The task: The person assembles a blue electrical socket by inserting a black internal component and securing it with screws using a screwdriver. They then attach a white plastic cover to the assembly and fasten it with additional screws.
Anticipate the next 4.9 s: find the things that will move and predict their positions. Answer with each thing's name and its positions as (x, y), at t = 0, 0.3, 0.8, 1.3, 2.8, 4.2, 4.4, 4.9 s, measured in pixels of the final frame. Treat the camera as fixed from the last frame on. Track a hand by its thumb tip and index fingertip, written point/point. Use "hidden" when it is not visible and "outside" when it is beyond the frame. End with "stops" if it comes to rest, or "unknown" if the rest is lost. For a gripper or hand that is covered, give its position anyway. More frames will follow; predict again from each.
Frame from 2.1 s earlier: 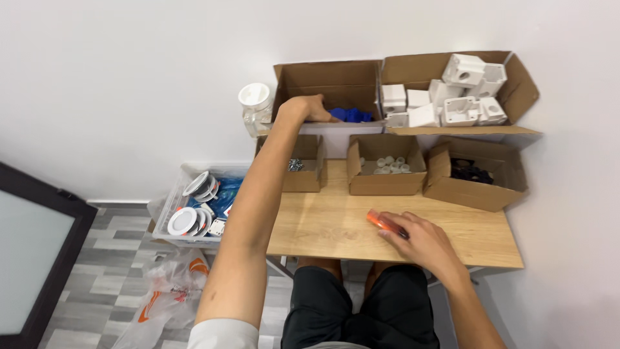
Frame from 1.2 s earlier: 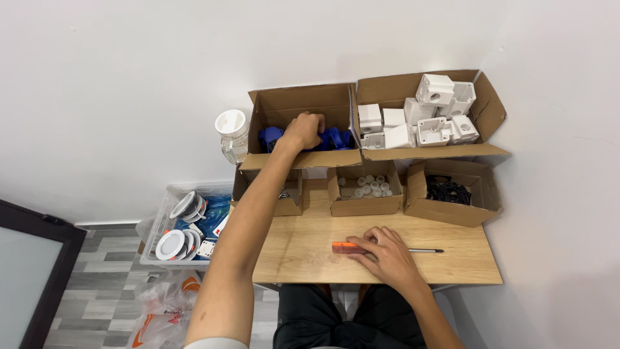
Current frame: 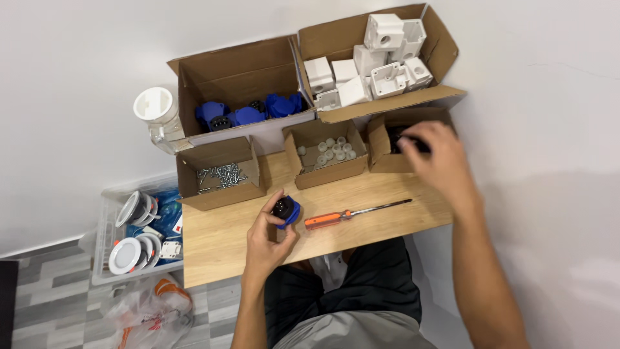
blue socket with black core: (286, 210) (286, 215) (348, 240) (349, 211) (332, 210) stops
black rubber gasket: hidden hidden hidden (429, 154) (337, 215) (330, 215) stops
left hand: (290, 226)/(282, 225) (293, 228)/(280, 226) (350, 248)/(354, 232) (357, 220)/(356, 201) (336, 226)/(326, 194) (338, 228)/(330, 204) (338, 227)/(329, 208) (333, 226)/(327, 222)
right hand: (404, 143)/(403, 135) (406, 140)/(415, 126) (421, 139)/(413, 138) (410, 150)/(415, 142) (348, 218)/(345, 215) (340, 217)/(335, 214) (340, 217)/(335, 216) (342, 219)/(339, 221)

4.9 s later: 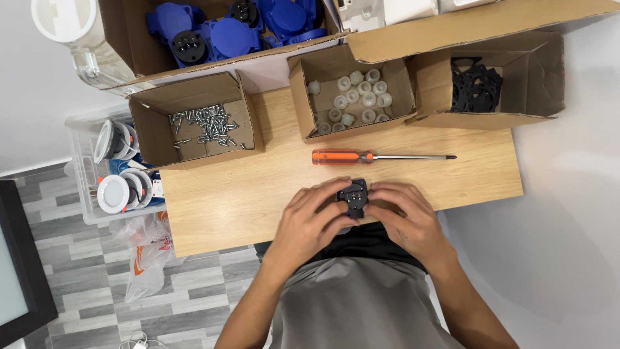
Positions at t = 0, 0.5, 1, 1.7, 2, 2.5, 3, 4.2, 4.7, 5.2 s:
blue socket with black core: (354, 198) (353, 199) (354, 197) (359, 202) (351, 210) (318, 196) (304, 189) (292, 204) (299, 205) (327, 198)
black rubber gasket: (355, 200) (353, 200) (354, 199) (360, 206) (352, 214) (319, 198) (304, 189) (293, 204) hidden hidden
white plastic housing: outside outside outside outside outside outside outside (354, 200) (331, 194) (333, 194)
left hand: (357, 216)/(349, 210) (339, 211)/(342, 217) (359, 218)/(343, 201) (346, 211)/(348, 192) (337, 210)/(339, 203) (329, 218)/(314, 174) (316, 216)/(293, 171) (310, 226)/(280, 186) (319, 227)/(283, 184) (348, 212)/(320, 187)
right hand: (370, 205)/(364, 208) (371, 207)/(367, 212) (374, 189)/(365, 181) (373, 195)/(371, 187) (362, 204)/(361, 196) (382, 159)/(373, 145) (507, 5)/outside (360, 215)/(361, 180) (317, 215)/(333, 175) (337, 206)/(338, 170)

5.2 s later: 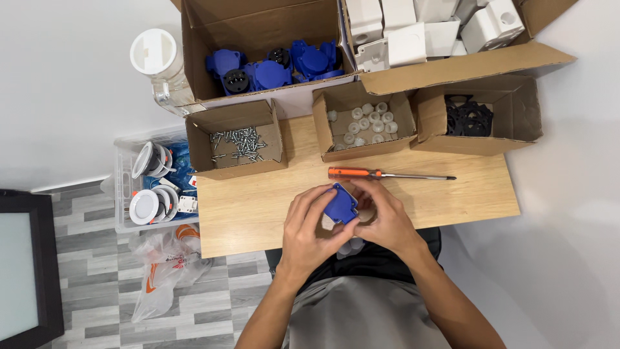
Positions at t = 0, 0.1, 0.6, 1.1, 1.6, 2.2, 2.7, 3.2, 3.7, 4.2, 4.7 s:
blue socket with black core: (340, 205) (340, 205) (338, 203) (338, 205) (337, 202) (340, 203) (342, 206) (340, 208) (336, 209) (337, 213) (334, 218)
small translucent white plug: hidden hidden hidden hidden hidden hidden (376, 150) (379, 209) (364, 207) stops
left hand: (358, 216)/(335, 191) (358, 216)/(336, 191) (357, 215)/(335, 189) (355, 219)/(337, 196) (351, 223)/(338, 196) (357, 221)/(336, 196) (356, 227)/(341, 198) (358, 223)/(341, 191) (357, 222)/(333, 193) (358, 226)/(335, 197) (357, 230)/(334, 204)
right hand: (349, 215)/(350, 183) (350, 216)/(350, 182) (346, 210)/(344, 190) (350, 238)/(347, 193) (349, 134)/(344, 129) (352, 136)/(347, 137) (369, 161)/(361, 142) (374, 215)/(374, 200) (366, 212)/(360, 201) (363, 213)/(359, 201) (363, 202)/(362, 213)

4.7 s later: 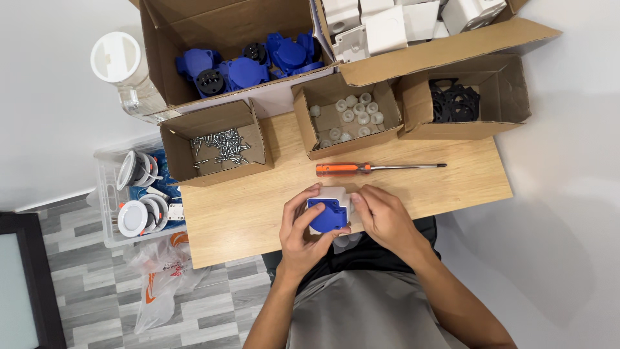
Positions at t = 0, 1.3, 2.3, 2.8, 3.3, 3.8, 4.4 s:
orange-handled screwdriver: (378, 167) (378, 167) (378, 167) (378, 167) (378, 167) (395, 182) (414, 214)
blue socket with black core: (326, 215) (324, 213) (315, 207) stops
white plastic housing: (331, 206) (326, 202) (315, 210) stops
small metal screw: hidden hidden hidden hidden hidden (256, 180) (277, 193)
left hand: (350, 226)/(323, 202) (348, 222)/(318, 201) (232, 146)/(238, 139) (239, 154)/(247, 147) (231, 141)/(240, 139) (254, 178)/(246, 178) (273, 197)/(261, 197)
right hand: (355, 196)/(354, 207) (347, 197)/(348, 197) (352, 181)/(346, 168) (352, 183)/(347, 170) (354, 182)/(347, 168) (380, 193)/(377, 175) (464, 241)/(459, 217)

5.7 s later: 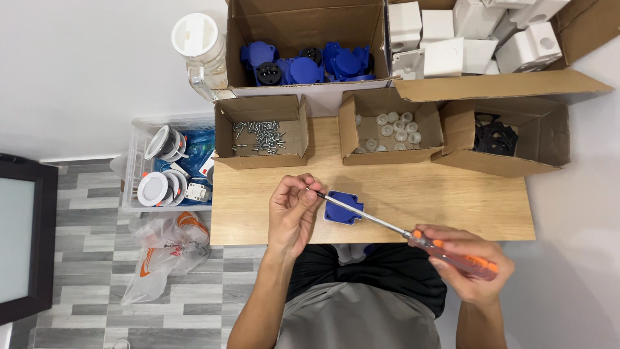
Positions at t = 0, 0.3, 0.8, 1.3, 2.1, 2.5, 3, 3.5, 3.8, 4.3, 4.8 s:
orange-handled screwdriver: (407, 235) (439, 221) (420, 190) (382, 181) (381, 176) (380, 179) (383, 182) (384, 179) (381, 181) (381, 176) (381, 176)
small metal screw: (311, 189) (337, 211) (370, 201) (362, 196) hidden hidden hidden hidden hidden hidden hidden
left hand: (315, 194)/(304, 189) (337, 211)/(327, 182) (368, 229)/(364, 193) (369, 229)/(361, 193) (369, 228)/(360, 194) (370, 229)/(361, 194) (369, 227)/(356, 199) (370, 228)/(360, 193) (369, 227)/(358, 197) (369, 227)/(359, 192) (370, 228)/(360, 192)
right hand: (433, 261)/(445, 247) (486, 232)/(574, 226) (448, 198)/(532, 151) (391, 189)/(417, 138) (350, 171)/(379, 136) (388, 188)/(379, 134) (344, 186)/(381, 140) (373, 180)/(377, 135) (344, 185)/(381, 139) (369, 183)/(374, 132) (386, 182)/(366, 137)

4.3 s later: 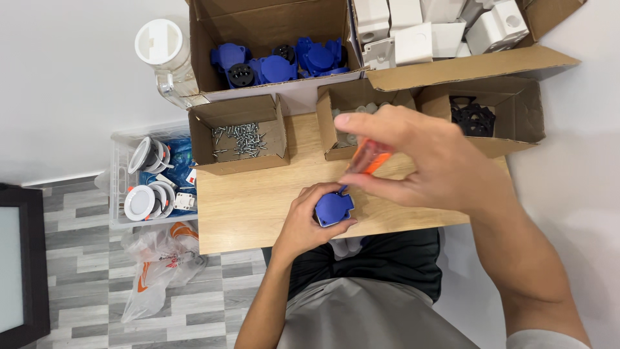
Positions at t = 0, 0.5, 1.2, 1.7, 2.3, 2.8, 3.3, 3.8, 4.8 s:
orange-handled screwdriver: (356, 173) (354, 173) (359, 173) (358, 175) (350, 175) (349, 174) (345, 184) (339, 184) (279, 125)
right hand: (344, 180)/(339, 129) (357, 179)/(330, 136) (318, 182)/(348, 134) (350, 182)/(346, 132) (346, 179)/(326, 135) (336, 183)/(330, 134) (319, 172)/(338, 147) (368, 184)/(339, 156) (310, 133)/(335, 99)

